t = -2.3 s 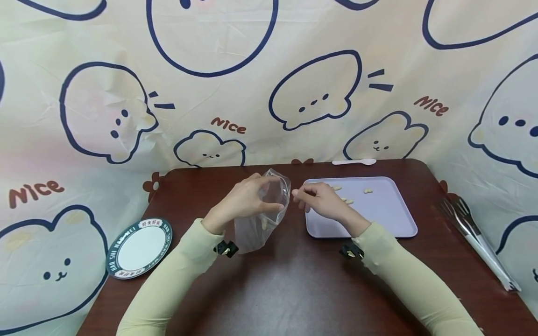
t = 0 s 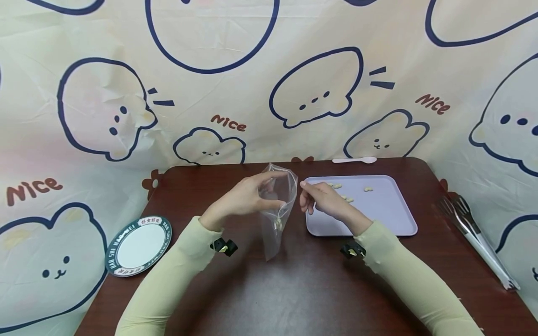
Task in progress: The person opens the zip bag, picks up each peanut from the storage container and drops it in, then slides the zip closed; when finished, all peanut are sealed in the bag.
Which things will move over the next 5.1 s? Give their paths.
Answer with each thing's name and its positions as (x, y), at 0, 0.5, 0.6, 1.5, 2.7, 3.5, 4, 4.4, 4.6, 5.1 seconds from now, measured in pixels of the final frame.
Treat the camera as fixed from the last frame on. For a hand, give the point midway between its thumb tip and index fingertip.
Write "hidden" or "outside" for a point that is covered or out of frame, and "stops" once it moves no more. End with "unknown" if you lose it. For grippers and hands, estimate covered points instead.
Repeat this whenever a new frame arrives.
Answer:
clear plastic zip bag: (277, 209) (277, 209) (276, 208) (267, 213) (263, 214) (262, 215) (263, 212) (264, 213) stops
pale peanut in shell: (278, 224) (283, 221) (279, 222) (263, 227) (243, 235) hidden hidden (234, 230) (234, 236) (233, 238)
left hand: (281, 190) (277, 185) (277, 186) (265, 197) (263, 197) (276, 199) (278, 203) stops
right hand: (297, 195) (293, 200) (293, 200) (290, 201) (291, 204) (291, 205) (290, 207) (290, 206) (290, 205) (304, 196)

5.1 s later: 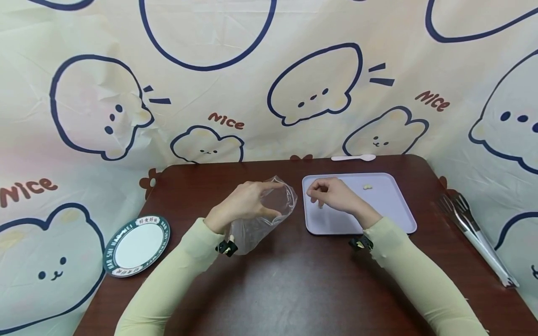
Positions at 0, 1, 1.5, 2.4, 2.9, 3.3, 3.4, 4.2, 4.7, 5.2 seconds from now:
pale peanut in shell: hidden (320, 205) (320, 204) (306, 194) (293, 196) (287, 200) (286, 201) (287, 203) (264, 217) (240, 231)
right hand: (303, 194) (315, 205) (316, 205) (300, 196) (288, 198) (282, 202) (281, 202) (285, 203) (285, 200) (301, 189)

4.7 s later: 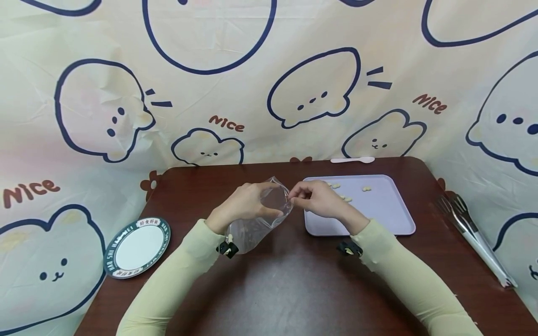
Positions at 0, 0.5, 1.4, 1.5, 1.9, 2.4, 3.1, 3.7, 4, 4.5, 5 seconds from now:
pale peanut in shell: (264, 218) (240, 232) stops
pale peanut in shell: hidden hidden (325, 196) (325, 196) (326, 196) (323, 198) (315, 192) (299, 193) (289, 197) (284, 206) (240, 225)
right hand: (285, 201) (300, 190) (322, 196) (323, 196) (324, 196) (322, 198) (314, 195) (297, 196) (288, 201) (282, 204) (287, 200)

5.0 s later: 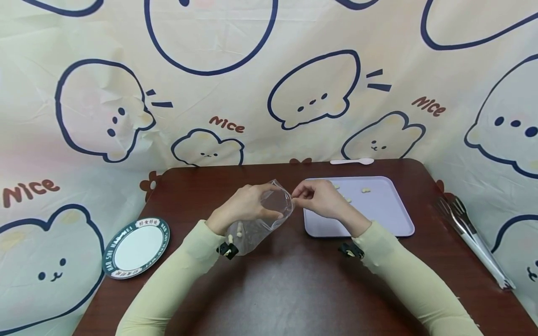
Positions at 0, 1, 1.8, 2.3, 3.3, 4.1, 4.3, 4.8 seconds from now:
pale peanut in shell: (346, 202) (346, 202) (346, 202) (345, 202) (334, 195) (301, 196) (293, 199) (284, 203)
right hand: (287, 201) (328, 189) (342, 198) (343, 202) (332, 196) (298, 196) (289, 200) (281, 204)

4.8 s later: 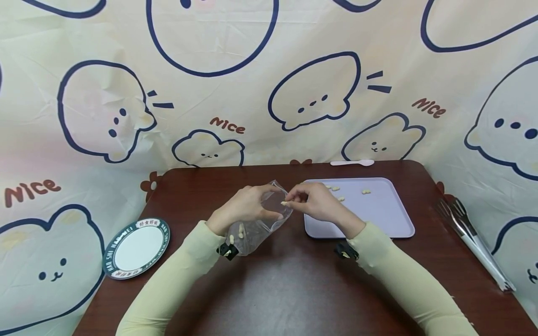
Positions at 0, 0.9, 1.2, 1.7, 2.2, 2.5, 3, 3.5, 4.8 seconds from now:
pale peanut in shell: (284, 203) (245, 234) stops
pale peanut in shell: (341, 200) (341, 200) (341, 200) (341, 200) (338, 199) (335, 200) (322, 194) (302, 198) (244, 230)
right hand: (281, 204) (308, 187) (321, 189) (335, 197) (336, 199) (333, 199) (319, 196) (300, 200) (289, 199)

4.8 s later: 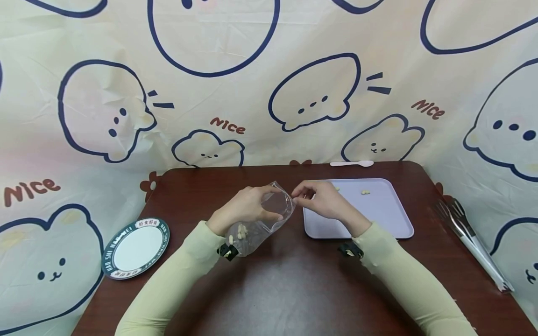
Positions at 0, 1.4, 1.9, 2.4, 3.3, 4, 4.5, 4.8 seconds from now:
pale peanut in shell: (337, 189) (337, 189) (332, 191) (326, 187) (298, 195) (278, 211) (247, 226) (247, 227)
right hand: (289, 199) (329, 187) (330, 191) (325, 188) (293, 196) (279, 204) (289, 192) (303, 183)

